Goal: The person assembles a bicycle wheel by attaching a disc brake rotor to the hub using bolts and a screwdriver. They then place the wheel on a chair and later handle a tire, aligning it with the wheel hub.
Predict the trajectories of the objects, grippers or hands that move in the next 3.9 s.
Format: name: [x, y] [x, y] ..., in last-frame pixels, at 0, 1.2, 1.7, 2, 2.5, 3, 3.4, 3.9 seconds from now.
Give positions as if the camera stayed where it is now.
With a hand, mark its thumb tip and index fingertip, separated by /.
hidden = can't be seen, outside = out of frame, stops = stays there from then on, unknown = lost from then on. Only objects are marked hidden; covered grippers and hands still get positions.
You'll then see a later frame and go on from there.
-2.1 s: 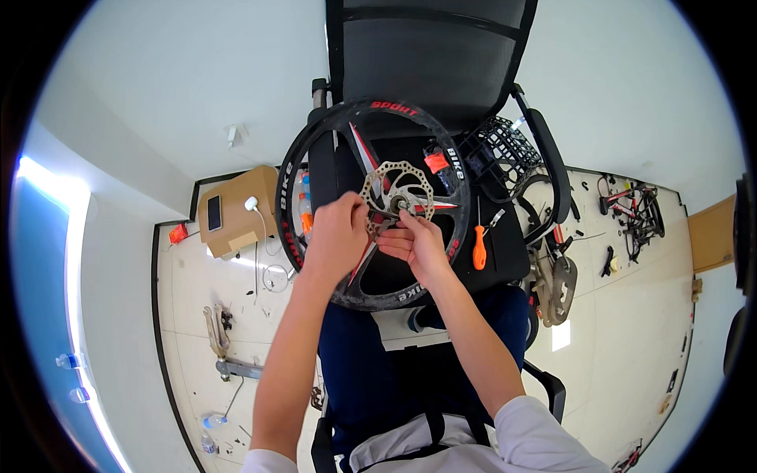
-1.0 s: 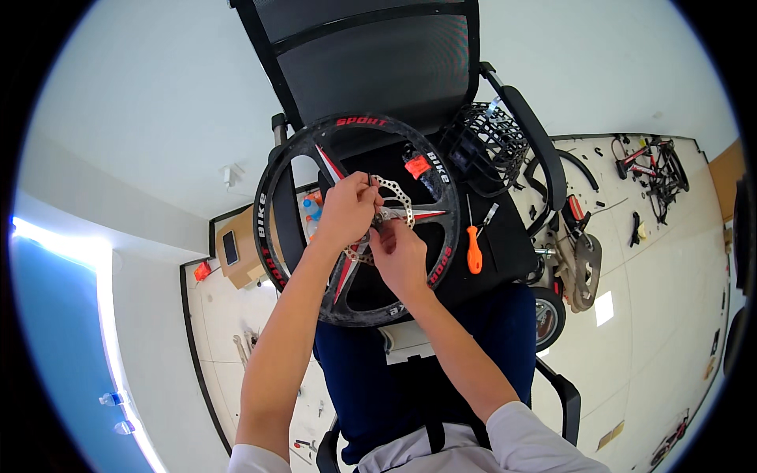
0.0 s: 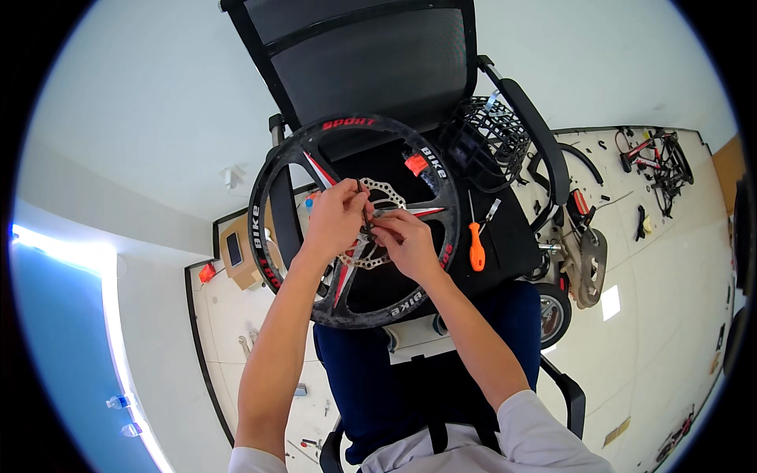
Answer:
small black hex key: [363, 201] [393, 254] [369, 250] [353, 248] [352, 196] [364, 197] [353, 224] hidden
left hand: [364, 196]/[366, 200] [379, 288]/[385, 282] [344, 279]/[351, 273] [334, 267]/[348, 261] [359, 203]/[354, 191] [358, 194]/[362, 191] [327, 217]/[332, 214] [394, 252]/[401, 242]
right hand: [376, 232]/[373, 222] [411, 264]/[405, 252] [364, 296]/[365, 284] [372, 257]/[374, 241] [371, 242]/[376, 240] [371, 244]/[375, 239] [378, 237]/[380, 230] [377, 282]/[380, 273]

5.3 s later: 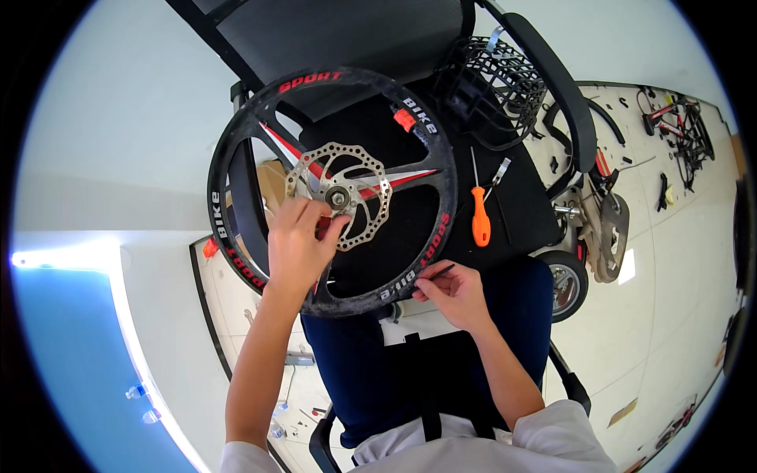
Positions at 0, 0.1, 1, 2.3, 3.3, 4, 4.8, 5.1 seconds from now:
black and red bicycle wheel with brake rotor: [335, 193] [335, 192] [335, 191] [334, 192] [319, 196] [336, 194] stops
small black hex key: [440, 272] [442, 272] [443, 272] [438, 272] [369, 214] [370, 209] [369, 203] [364, 208]
left hand: [341, 220]/[326, 215] [337, 219]/[318, 214] [339, 221]/[337, 216] [340, 229]/[340, 218] [346, 297]/[339, 279] [352, 330]/[349, 315] stops
right hand: [421, 283]/[422, 278] [423, 283]/[423, 278] [425, 282]/[426, 277] [424, 282]/[429, 271] [372, 226]/[379, 218] [376, 218]/[376, 206] [374, 219]/[376, 210] [362, 217]/[371, 217]

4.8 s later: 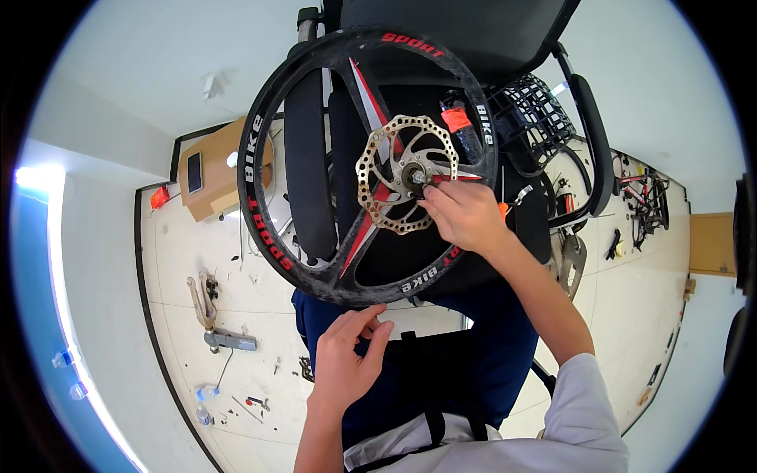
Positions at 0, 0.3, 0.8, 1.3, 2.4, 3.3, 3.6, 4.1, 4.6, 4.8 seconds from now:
black and red bicycle wheel with brake rotor: [374, 168] [378, 168] [382, 169] [381, 171] [388, 173] [391, 181] stops
small black hex key: [423, 189] [421, 192] [423, 186] [422, 184] hidden [428, 366] [419, 396] [410, 324] [416, 316] [405, 321]
left hand: [388, 326]/[383, 310] [390, 325]/[386, 309] [384, 309]/[378, 293] [329, 286]/[320, 297] [315, 279]/[311, 282] [358, 370]/[350, 376] [369, 405]/[364, 412] [418, 365]/[407, 362] [466, 372]/[465, 369] [473, 375]/[470, 371]
right hand: [423, 206]/[431, 198] [418, 201]/[423, 204] [422, 191]/[419, 200] [420, 193]/[421, 195] [464, 304]/[456, 318] [430, 366]/[426, 380] [420, 398]/[416, 410] [409, 327]/[407, 334] [414, 317]/[415, 323] [402, 323]/[405, 329]

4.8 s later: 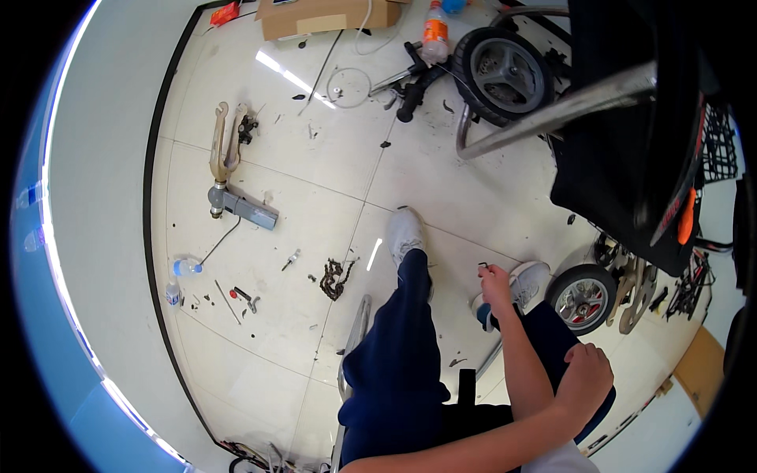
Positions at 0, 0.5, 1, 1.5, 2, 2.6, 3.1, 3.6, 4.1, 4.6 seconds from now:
small black hex key: [484, 265] [450, 244] [467, 248] [457, 244] [456, 255] [479, 282] [488, 262] [517, 224] [580, 222] [538, 203]
left hand: [585, 373]/[583, 368] [612, 368]/[608, 358] [627, 374]/[628, 356] [636, 370]/[635, 354] [598, 366]/[593, 358] [489, 419]/[488, 398] [451, 415]/[468, 376] [491, 386]/[504, 335] [476, 381]/[490, 333] [479, 393]/[487, 363]
right hand: [479, 267]/[478, 275] [445, 248]/[449, 256] [466, 248]/[468, 258] [455, 245]/[459, 254] [452, 257]/[455, 263] [474, 280]/[471, 285] [487, 260]/[479, 265] [521, 226]/[508, 225] [582, 235]/[566, 228] [548, 208]/[524, 205]

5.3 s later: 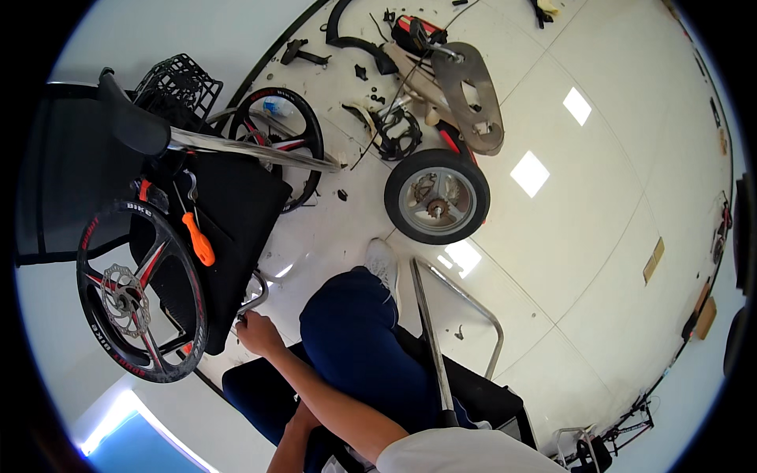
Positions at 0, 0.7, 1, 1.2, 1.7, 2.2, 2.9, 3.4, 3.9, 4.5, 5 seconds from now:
black and red bicycle wheel with brake rotor: [140, 293] [140, 293] [140, 293] [140, 293] [141, 296] [139, 292] [138, 274] [138, 276] [133, 271] [94, 375] [93, 354]
small black hex key: [241, 317] [275, 289] [300, 282] [301, 290] [252, 230] hidden hidden hidden hidden hidden [201, 242]
orange-handled screwdriver: [196, 236] [196, 236] [196, 236] [196, 236] [196, 236] [206, 226] [238, 179] [237, 181] [219, 206] [199, 241] [190, 283]
left hand: [338, 410]/[330, 388] [355, 376]/[352, 360] [278, 371]/[272, 355] [216, 379]/[215, 370] [193, 363]/[198, 362] [152, 345]/[166, 339] [144, 341]/[150, 336] [140, 344]/[141, 336] [127, 344]/[125, 337] [120, 422]/[113, 410] [103, 389]/[101, 378]
right hand: [240, 322]/[245, 322] [272, 292]/[281, 289] [302, 284]/[310, 281] [309, 290]/[315, 292] [262, 225]/[270, 233] [236, 223]/[245, 197] [265, 172]/[269, 155] [261, 174]/[269, 154] [257, 184]/[264, 167] [225, 237]/[239, 218] [221, 289]/[222, 261]

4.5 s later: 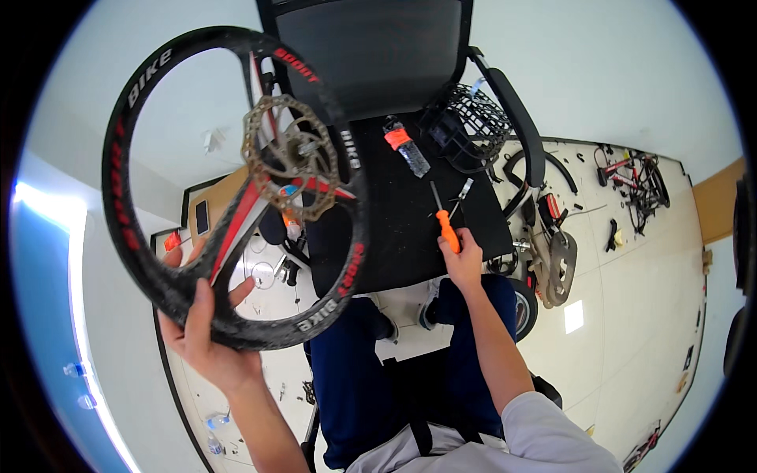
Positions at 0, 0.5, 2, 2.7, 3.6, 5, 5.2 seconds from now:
black and red bicycle wheel with brake rotor: [240, 187] [301, 181] [294, 175] [277, 178] [298, 178] [264, 175] [264, 175]
orange-handled screwdriver: [447, 228] [411, 243] [413, 253] stops
hex key set in orange holder: [403, 144] [403, 144] [351, 180] [395, 171] [368, 187] [352, 178] [352, 178]
left hand: [199, 280]/[176, 246] [291, 228]/[267, 208] [263, 245]/[235, 219] [273, 240]/[245, 219] [180, 168]/[188, 157] [234, 321]/[224, 319] [244, 332]/[248, 333]
right hand: [441, 239]/[454, 236] [403, 265]/[417, 248] [371, 202]/[383, 188] [417, 189]/[423, 194] [399, 224]/[409, 213] [553, 299]/[552, 312] [550, 298]/[538, 307]

